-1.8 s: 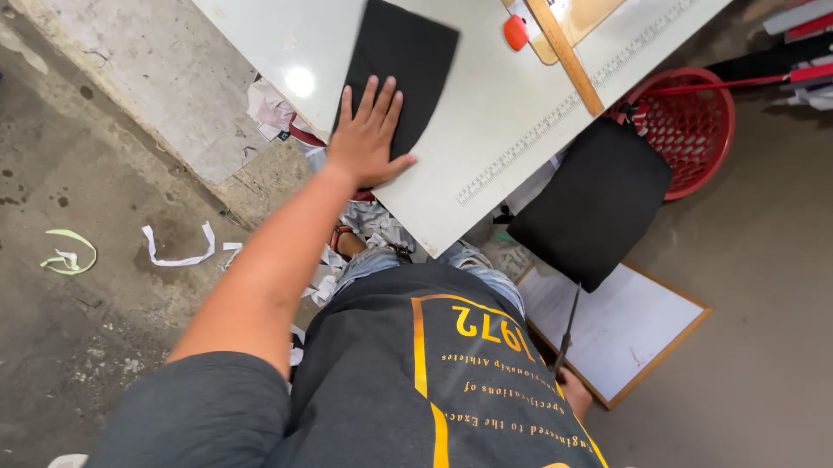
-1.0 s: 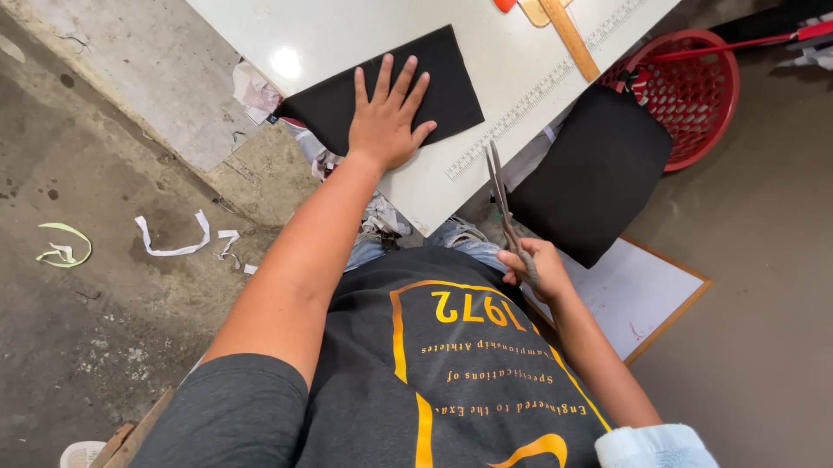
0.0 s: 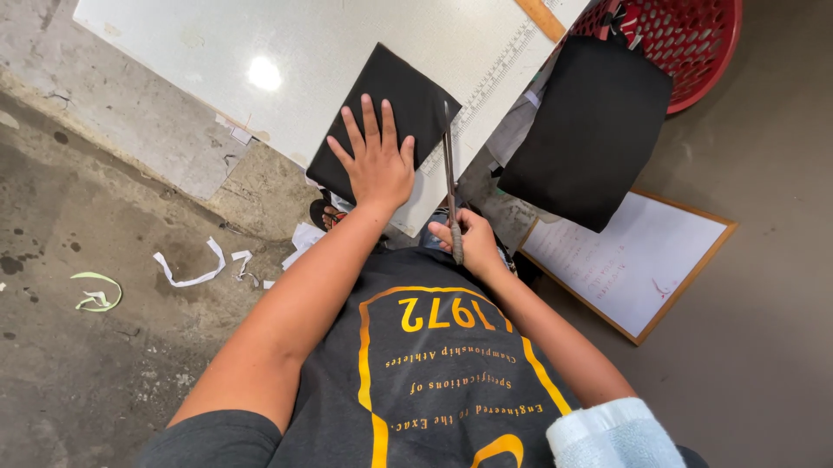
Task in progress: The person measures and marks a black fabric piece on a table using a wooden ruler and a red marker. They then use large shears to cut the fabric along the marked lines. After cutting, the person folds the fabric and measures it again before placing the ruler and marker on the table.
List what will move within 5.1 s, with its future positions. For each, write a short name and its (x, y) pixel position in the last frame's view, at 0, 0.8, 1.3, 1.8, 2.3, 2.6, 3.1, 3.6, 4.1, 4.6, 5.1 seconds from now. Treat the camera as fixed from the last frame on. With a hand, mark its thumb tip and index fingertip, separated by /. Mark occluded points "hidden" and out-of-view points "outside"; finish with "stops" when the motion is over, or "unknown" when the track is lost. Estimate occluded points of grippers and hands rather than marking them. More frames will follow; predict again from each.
black fabric piece: (385, 120) (390, 133) stops
large metal shears: (450, 185) (436, 172) (436, 159) (452, 161) (453, 149) (456, 151) (457, 138) (466, 136) (462, 123) stops
left hand: (410, 135)/(386, 100) (416, 136)/(399, 98) (422, 149)/(403, 108) (424, 152)/(406, 108) (424, 153)/(405, 108) (426, 156)/(406, 108) (426, 157)/(409, 108) (426, 157)/(404, 106) stops
right hand: (428, 227)/(443, 230) (411, 222)/(431, 225) (410, 208)/(429, 216) (438, 216)/(452, 215) (443, 206)/(462, 203) (453, 212)/(466, 210) (457, 198)/(477, 194) (472, 196)/(498, 187) (469, 183)/(496, 174) (482, 183)/(500, 175) (483, 177)/(498, 168)

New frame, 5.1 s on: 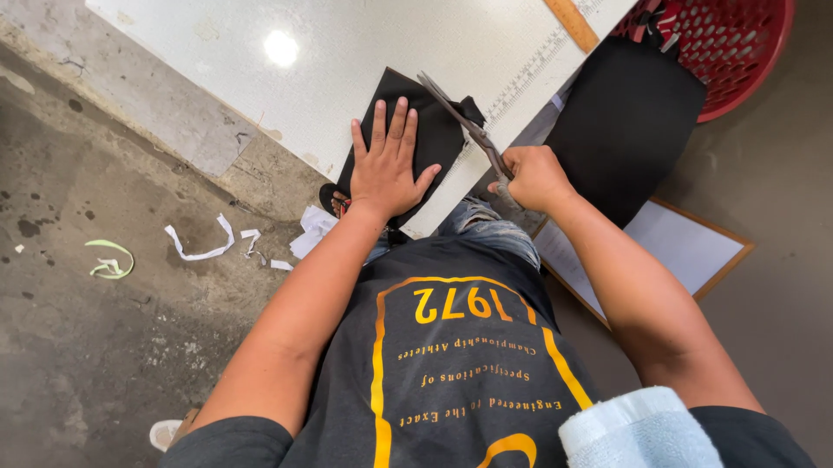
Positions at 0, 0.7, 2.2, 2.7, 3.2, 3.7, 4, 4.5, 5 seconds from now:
black fabric piece: (406, 140) (405, 145) (389, 121) (386, 105) (370, 96) (364, 92) (394, 120) (420, 103) (390, 109)
large metal shears: (478, 135) (476, 137) outside outside outside stops
left hand: (440, 167)/(414, 111) (442, 171)/(421, 112) (438, 168)/(423, 118) (384, 110)/(319, 78) (393, 114)/(325, 90) (430, 144)/(373, 113) (406, 197)/(382, 129) (422, 154)/(394, 95) (432, 171)/(399, 116)
right hand: (496, 188)/(512, 180) (486, 174)/(504, 181) (602, 3)/(626, 4) outside (458, 172)/(454, 140) (435, 152)/(426, 121) (437, 122)/(423, 101) (467, 132)/(466, 91) (465, 154)/(466, 89)

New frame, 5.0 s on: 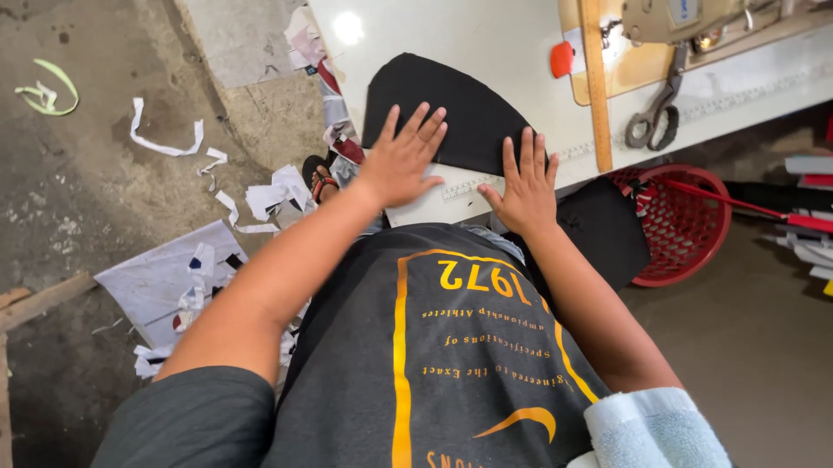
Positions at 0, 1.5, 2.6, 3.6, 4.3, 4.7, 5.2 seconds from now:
black fabric piece: (442, 114) (442, 124) (444, 114) (462, 125) (460, 123) (469, 124) (467, 125)
left hand: (443, 184)/(447, 123) (417, 167)/(388, 129) (448, 172)/(438, 124) (426, 72)/(440, 58) (430, 56)/(440, 63) (425, 100)/(444, 82) (515, 162)/(540, 154)
right hand: (477, 186)/(507, 138) (398, 175)/(385, 121) (490, 194)/(495, 154) (526, 157)/(529, 156) (523, 166)/(521, 172) (524, 201)/(533, 206) (516, 197)/(527, 202)

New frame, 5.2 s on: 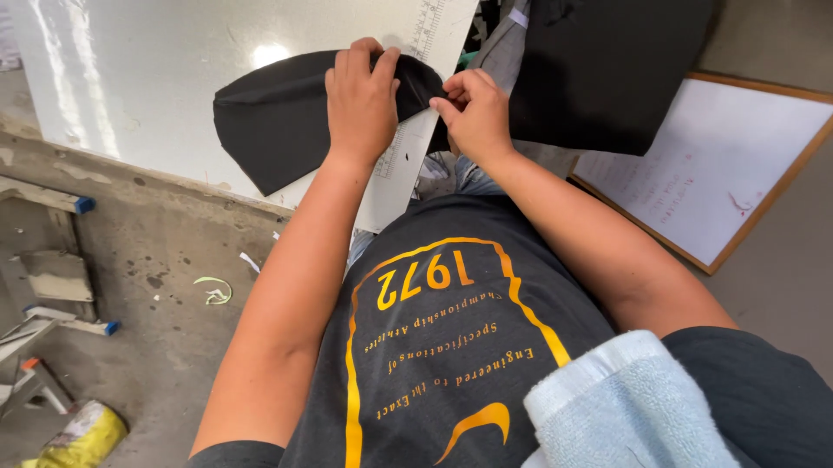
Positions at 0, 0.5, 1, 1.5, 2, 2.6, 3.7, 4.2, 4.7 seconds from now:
black fabric piece: (312, 114) (316, 104) (318, 107) (309, 117) (316, 115) (321, 163) (308, 126) stops
left hand: (389, 82)/(393, 51) (377, 94)/(384, 97) (366, 134)/(385, 133) (379, 143)/(391, 130) (269, 139)/(273, 122) (263, 257)/(281, 243) (304, 136)/(287, 117) (282, 109)/(257, 80) unknown
right hand: (433, 100)/(446, 94) (433, 102)/(450, 82) (444, 100)/(443, 83) (404, 135)/(394, 120) (405, 133)/(407, 140) (433, 182)/(434, 189) (346, 61)/(328, 55) outside outside

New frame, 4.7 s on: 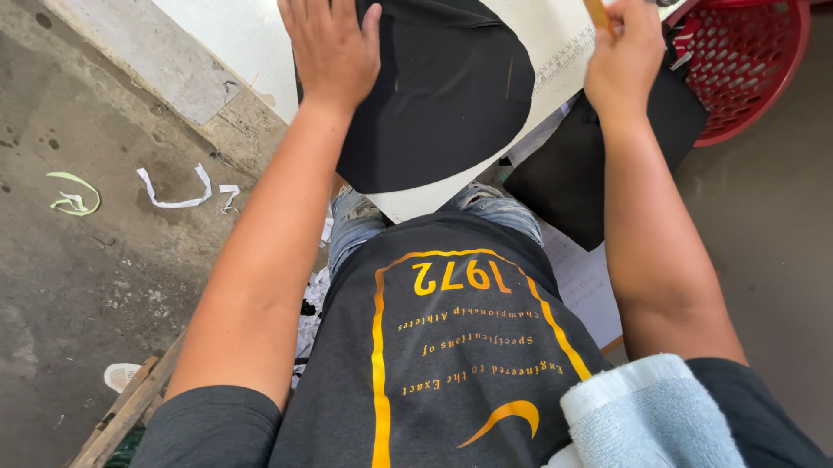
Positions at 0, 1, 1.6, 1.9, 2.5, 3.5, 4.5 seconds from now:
wooden ruler: (597, 16) (433, 98) (449, 101) stops
right hand: (607, 37)/(605, 21) (499, 116)/(500, 93) (578, 52)/(567, 30) (527, 72)/(521, 46) (534, 124)/(544, 102) (536, 118)/(548, 102) (535, 116)/(546, 99)

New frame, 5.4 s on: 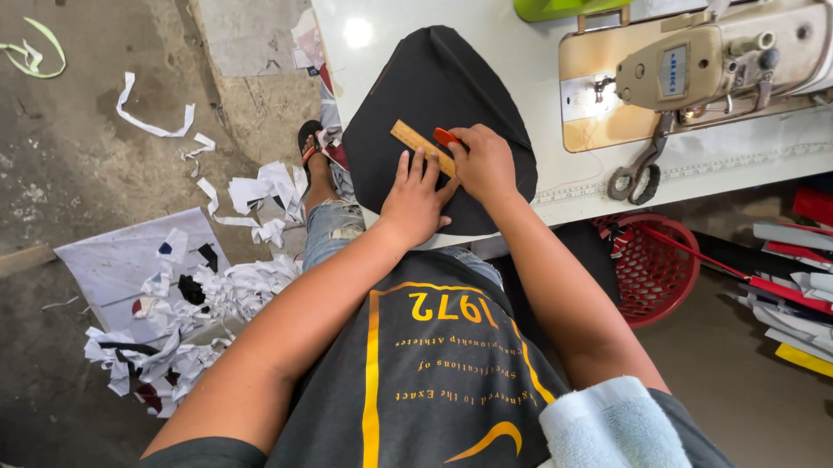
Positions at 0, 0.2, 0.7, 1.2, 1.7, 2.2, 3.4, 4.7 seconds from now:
black fabric piece: (439, 124) (437, 123) (442, 135) (442, 132) (436, 132) (433, 133) (434, 133) (444, 142)
wooden ruler: (440, 156) (431, 151) (465, 176) (466, 176) (461, 176) (461, 175) (462, 175) (530, 224)
red chalk marker: (444, 137) (436, 138) (610, 260) (531, 131) (527, 126) (526, 127) (525, 125) hidden
left hand: (451, 220)/(456, 179) (450, 220)/(455, 181) (454, 221)/(457, 179) (453, 225)/(459, 174) (448, 225)/(459, 175) (447, 225)/(460, 175) (447, 228)/(461, 175) (450, 228)/(434, 189)
right hand: (452, 143)/(451, 132) (443, 146)/(444, 134) (615, 262)/(612, 249) (515, 131)/(515, 105) (516, 121)/(517, 120) (517, 123)/(519, 127) (518, 120)/(517, 119) (446, 235)/(443, 229)

